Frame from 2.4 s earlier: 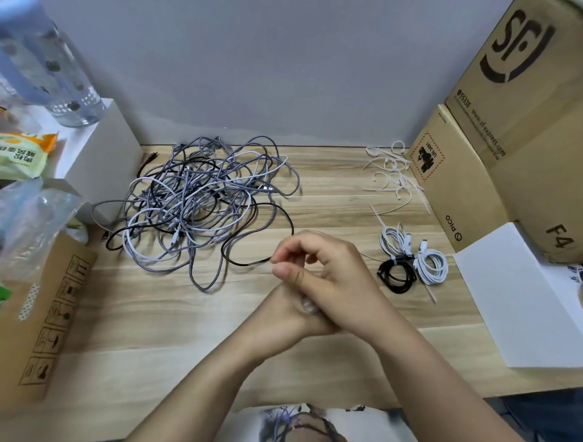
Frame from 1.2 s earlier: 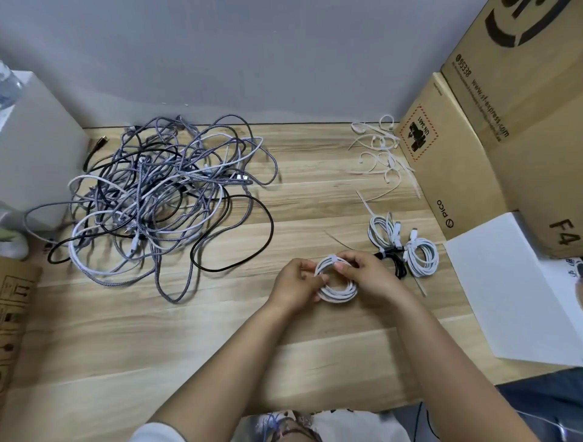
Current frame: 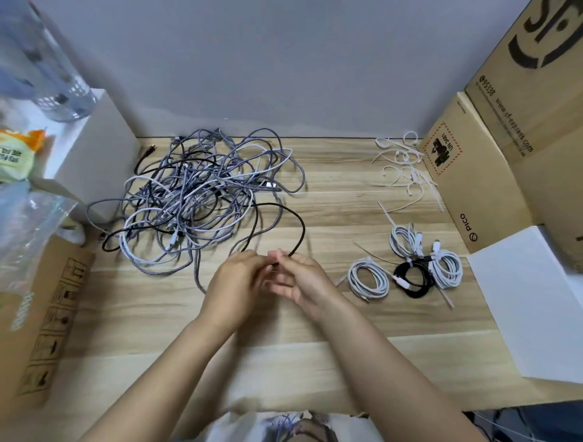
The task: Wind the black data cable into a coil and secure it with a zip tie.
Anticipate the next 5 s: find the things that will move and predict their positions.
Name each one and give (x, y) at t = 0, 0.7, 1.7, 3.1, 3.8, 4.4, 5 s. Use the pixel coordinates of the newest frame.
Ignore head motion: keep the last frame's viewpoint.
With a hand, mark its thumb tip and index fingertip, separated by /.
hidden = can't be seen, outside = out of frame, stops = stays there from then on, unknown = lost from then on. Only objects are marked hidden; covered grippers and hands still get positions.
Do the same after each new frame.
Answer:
black data cable: (276, 232) (268, 235) (263, 244) (286, 227) (287, 229) (292, 268) (309, 302)
left hand: (270, 269)/(277, 262) (242, 212)/(248, 210) (251, 195)/(254, 197) (232, 159)/(233, 157) (239, 157)/(243, 151) (302, 213)/(302, 198) (286, 247)/(293, 248)
right hand: (273, 252)/(269, 257) (289, 252)/(286, 257) (246, 220)/(246, 225) (263, 170)/(255, 189) (271, 181)/(268, 194) (283, 242)/(291, 249) (290, 274)/(297, 283)

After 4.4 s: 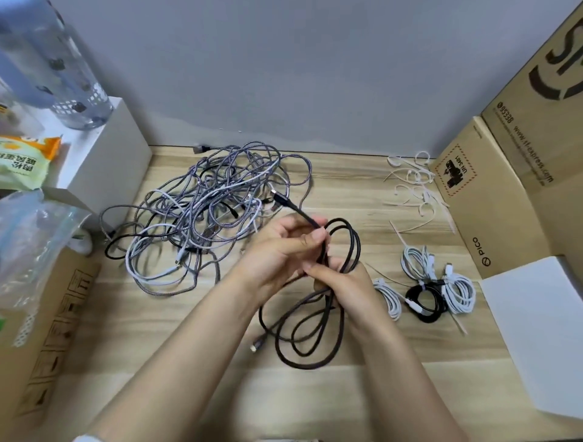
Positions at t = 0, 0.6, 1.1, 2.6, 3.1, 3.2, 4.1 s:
black data cable: (314, 296) (327, 329) (328, 351) (321, 336) (339, 363) (339, 347) (305, 307)
left hand: (327, 239)/(327, 224) (305, 272)/(312, 272) (277, 262)/(285, 294) (328, 273)/(332, 251) (366, 332)/(379, 369) (356, 325)/(380, 364) (322, 273)/(314, 244)
right hand: (302, 266)/(312, 275) (308, 300)/(315, 310) (320, 311)/(309, 310) (310, 328)/(314, 347) (322, 362)/(364, 350) (339, 335)/(370, 327) (304, 329)/(300, 338)

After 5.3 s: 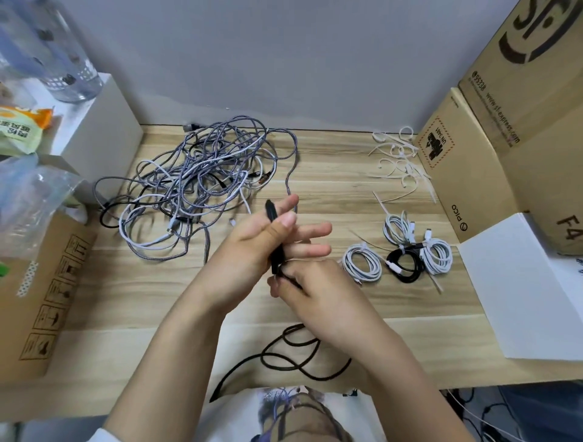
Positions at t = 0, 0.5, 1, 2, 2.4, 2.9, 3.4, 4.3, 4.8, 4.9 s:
black data cable: (277, 251) (286, 269) (267, 287) (297, 253) (279, 235) (258, 214) (286, 255) (295, 254) (271, 201) (280, 208)
left hand: (302, 214)/(305, 197) (299, 223)/(286, 316) (297, 250)/(309, 312) (278, 218)/(337, 265) (286, 205)/(328, 247) (277, 181)/(290, 168) (301, 238)/(324, 276) (306, 263)/(308, 301) (319, 200)/(310, 170) (324, 218)/(316, 201)
right hand: (266, 276)/(268, 291) (269, 273)/(300, 270) (272, 255)/(311, 260) (283, 261)/(297, 246) (304, 228)/(297, 239) (265, 277)/(283, 299) (297, 257)/(313, 259) (307, 225)/(308, 244) (271, 276)/(296, 298) (281, 278)/(296, 293)

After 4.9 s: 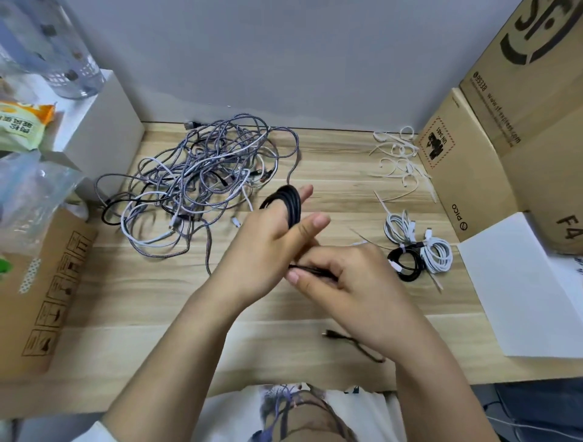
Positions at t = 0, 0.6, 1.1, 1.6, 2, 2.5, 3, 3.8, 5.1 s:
black data cable: (285, 205) (309, 264) (265, 210) (299, 241) (294, 262) (268, 230) (269, 224) (313, 254) (313, 179)
left hand: (329, 215)/(320, 199) (331, 273)/(322, 310) (282, 166)/(315, 159) (329, 226)/(304, 271) (313, 230)/(325, 287) (273, 185)/(300, 192) (265, 180)/(305, 181) (304, 199)/(349, 278) (304, 178)/(313, 192)
right hand: (286, 274)/(300, 289) (316, 237)/(323, 248) (284, 251)/(288, 273) (290, 265)/(297, 270) (326, 237)/(338, 237) (302, 259)/(309, 257) (288, 279)/(281, 268) (297, 254)/(298, 224) (376, 154)/(378, 148)

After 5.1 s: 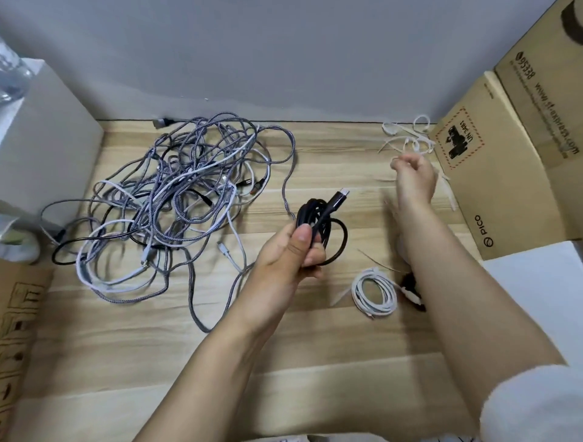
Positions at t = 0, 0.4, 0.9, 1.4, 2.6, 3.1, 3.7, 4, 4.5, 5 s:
black data cable: (320, 226) (299, 223) (296, 247) (305, 287) (307, 308) (301, 312) (327, 322) (329, 320) (328, 334) (319, 334)
translucent white zip tie: hidden hidden (388, 234) (328, 395) outside outside outside outside outside outside
left hand: (308, 228)/(319, 242) (290, 222)/(299, 237) (290, 250)/(297, 266) (321, 316)/(313, 323) (334, 343)/(319, 328) (327, 344)/(310, 328) (340, 346)/(346, 340) (333, 343)/(344, 341) (347, 370)/(338, 357) (343, 361)/(322, 365)
right hand: (391, 162)/(394, 154) (400, 196)/(399, 195) (387, 212)/(403, 208) (321, 306)/(338, 325) (329, 331)/(366, 372) (344, 350)/(346, 364) (341, 334)/(347, 368) (333, 336)/(335, 362) (328, 357)/(345, 417) (340, 365)/(341, 360)

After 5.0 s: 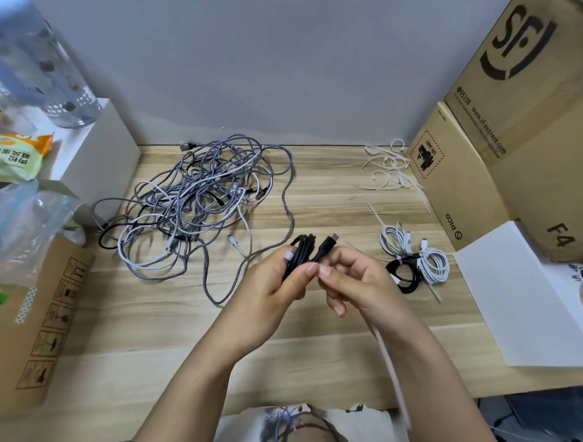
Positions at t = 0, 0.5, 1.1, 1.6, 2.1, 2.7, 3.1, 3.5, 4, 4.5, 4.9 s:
black data cable: (302, 253) (294, 248) (294, 247) (294, 251) (307, 287) (294, 254) (319, 274) (317, 277) (310, 269) (297, 253) (301, 251)
translucent white zip tie: (379, 339) (304, 262) (304, 255) (289, 249) (304, 291) (303, 248) (334, 249) (334, 243) (323, 249) (307, 247) (339, 243)
left hand: (318, 265)/(306, 279) (303, 249)/(290, 275) (308, 243)/(303, 268) (314, 266)/(304, 280) (320, 294)/(322, 296) (291, 272)/(307, 292) (315, 271)/(319, 293) (328, 270)/(323, 300) (315, 288)/(310, 294) (295, 292)/(302, 282) (312, 265)/(307, 272)
right hand: (317, 272)/(319, 275) (333, 258)/(336, 289) (336, 252)/(330, 286) (296, 256)/(319, 291) (272, 257)/(277, 263) (303, 241)/(298, 257) (350, 229)/(343, 246) (344, 230)/(340, 248) (332, 240)/(326, 257) (312, 256)/(302, 274) (371, 216)/(350, 239)

